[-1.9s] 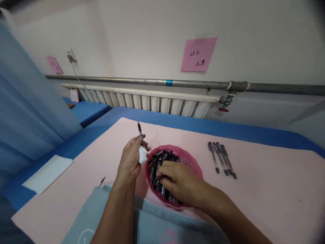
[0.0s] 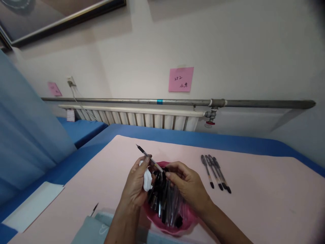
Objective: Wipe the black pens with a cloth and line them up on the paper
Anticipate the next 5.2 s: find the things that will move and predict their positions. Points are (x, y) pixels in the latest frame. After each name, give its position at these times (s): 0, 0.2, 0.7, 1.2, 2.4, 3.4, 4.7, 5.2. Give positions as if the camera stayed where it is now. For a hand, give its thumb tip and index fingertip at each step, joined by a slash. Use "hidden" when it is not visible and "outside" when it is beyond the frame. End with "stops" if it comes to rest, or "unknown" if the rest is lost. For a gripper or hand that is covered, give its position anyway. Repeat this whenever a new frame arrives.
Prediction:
right hand: (167, 172)/(165, 169) (167, 174)/(164, 170) (167, 172)/(164, 171) (168, 172)/(164, 169) (165, 175)/(164, 180) (162, 177)/(164, 189) (172, 167)/(169, 167) (169, 167)/(164, 167)

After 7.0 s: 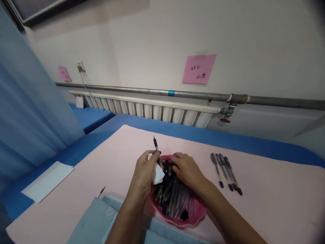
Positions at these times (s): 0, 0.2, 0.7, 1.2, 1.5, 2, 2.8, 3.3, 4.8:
crumpled white cloth: (158, 174) (159, 174) (157, 173) (157, 173) (158, 173) (158, 173) (167, 185) (172, 192) (176, 189)
black pen with clear barrel: (158, 152) (158, 152) (158, 153) (158, 153) (158, 153) (158, 152) (172, 162) (181, 170) (180, 164)
left hand: (162, 151)/(159, 154) (163, 151)/(160, 154) (161, 150)/(159, 153) (162, 151)/(160, 153) (162, 150)/(160, 153) (162, 150)/(160, 153) (175, 162)/(173, 165) (182, 173)/(181, 177) (182, 163)/(184, 168)
right hand: (175, 165)/(168, 161) (174, 166)/(170, 163) (176, 165)/(173, 165) (181, 159)/(180, 165) (183, 165)/(181, 170) (184, 167)/(179, 168) (186, 151)/(181, 149) (188, 147)/(185, 144) (186, 148)/(184, 142)

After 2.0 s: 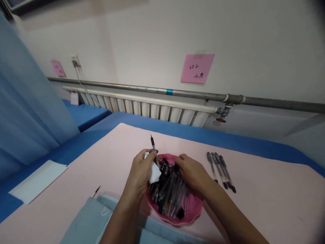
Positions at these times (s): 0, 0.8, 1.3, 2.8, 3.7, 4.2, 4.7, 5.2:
crumpled white cloth: (155, 172) (163, 184) (168, 191) (172, 187) stops
black pen with clear barrel: (155, 151) (169, 160) (178, 169) (177, 163) stops
left hand: (159, 149)/(157, 152) (172, 161)/(169, 164) (178, 172)/(178, 175) (179, 162)/(181, 167) (179, 162)/(181, 168) (178, 161)/(180, 166) (176, 162)/(178, 168) (177, 163)/(178, 168)
right hand: (181, 165)/(176, 167) (183, 150)/(178, 148) (185, 146)/(182, 143) (184, 147)/(181, 141) (183, 146)/(182, 148) stops

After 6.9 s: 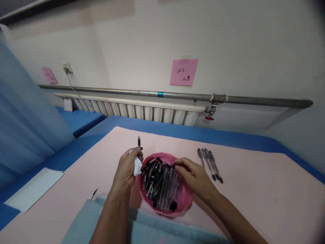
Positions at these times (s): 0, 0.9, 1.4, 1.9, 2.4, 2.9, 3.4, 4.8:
crumpled white cloth: (137, 167) (145, 171) (151, 185) (152, 185) (155, 180) (153, 181) (140, 171) (149, 176)
black pen with clear barrel: (140, 150) (149, 154) (166, 168) (169, 167) (179, 158) (224, 166) stops
small metal pen tip: (139, 138) (149, 141) (175, 158) hidden hidden hidden hidden hidden
clear and black pen cap: hidden (162, 164) (182, 154) (181, 157) (183, 145) (218, 156) (216, 154) (216, 154)
left hand: (143, 147)/(142, 150) (153, 151)/(150, 154) (166, 168)/(168, 168) (169, 171)/(167, 166) (167, 160)/(164, 161) (165, 160)/(162, 163) (147, 151)/(145, 155) (149, 177)/(151, 180)
right hand: (177, 166)/(172, 166) (164, 167)/(158, 165) (185, 154)/(184, 152) (178, 160)/(178, 149) (181, 154)/(177, 158) (223, 160)/(221, 165) (194, 157)/(189, 158) (182, 167)/(176, 168)

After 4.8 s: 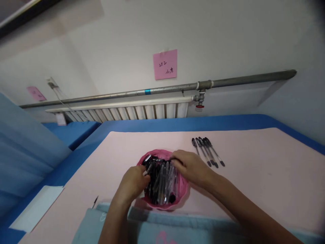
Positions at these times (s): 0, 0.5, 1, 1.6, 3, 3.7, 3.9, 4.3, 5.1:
crumpled white cloth: (145, 174) (142, 184) (142, 183) (139, 177) (138, 175) (139, 175) (140, 176) (143, 182) (140, 178)
thin black pen refill: hidden (151, 156) (150, 155) (141, 152) (138, 152) (139, 152) (140, 152) (149, 146) (139, 147)
clear pen barrel: hidden hidden hidden (161, 167) (158, 172) (158, 172) (157, 172) (158, 164) (146, 160)
left hand: (146, 176)/(148, 178) (151, 171)/(151, 172) (152, 168)/(150, 170) (148, 159)/(146, 161) (146, 156)/(144, 160) (147, 156)/(145, 160) (147, 156)/(145, 160) (154, 160)/(153, 162) (146, 152)/(148, 154)
right hand: (175, 160)/(169, 162) (165, 181)/(160, 184) (164, 184)/(162, 183) (166, 173)/(159, 170) (163, 175)/(156, 176) (164, 176)/(157, 177) (163, 176)/(156, 177) (163, 169)/(156, 167) (172, 152)/(168, 152)

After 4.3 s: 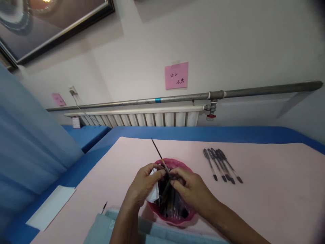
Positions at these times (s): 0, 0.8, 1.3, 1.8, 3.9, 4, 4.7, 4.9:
crumpled white cloth: (153, 192) (151, 187) (147, 180) (150, 182) (151, 182) (152, 183) (162, 239) outside
thin black pen refill: (160, 155) (151, 155) (145, 153) (148, 153) (151, 154) (152, 154) (155, 193) (164, 237)
clear pen barrel: (170, 174) (157, 169) (148, 163) (150, 163) (152, 160) (153, 160) (165, 203) outside
left hand: (166, 170)/(164, 172) (157, 161)/(159, 163) (151, 159)/(151, 157) (153, 161)/(155, 159) (157, 161)/(158, 163) (158, 162)/(159, 164) (171, 205)/(167, 197) outside
right hand: (175, 180)/(167, 177) (184, 163)/(180, 163) (183, 182)/(178, 186) unknown

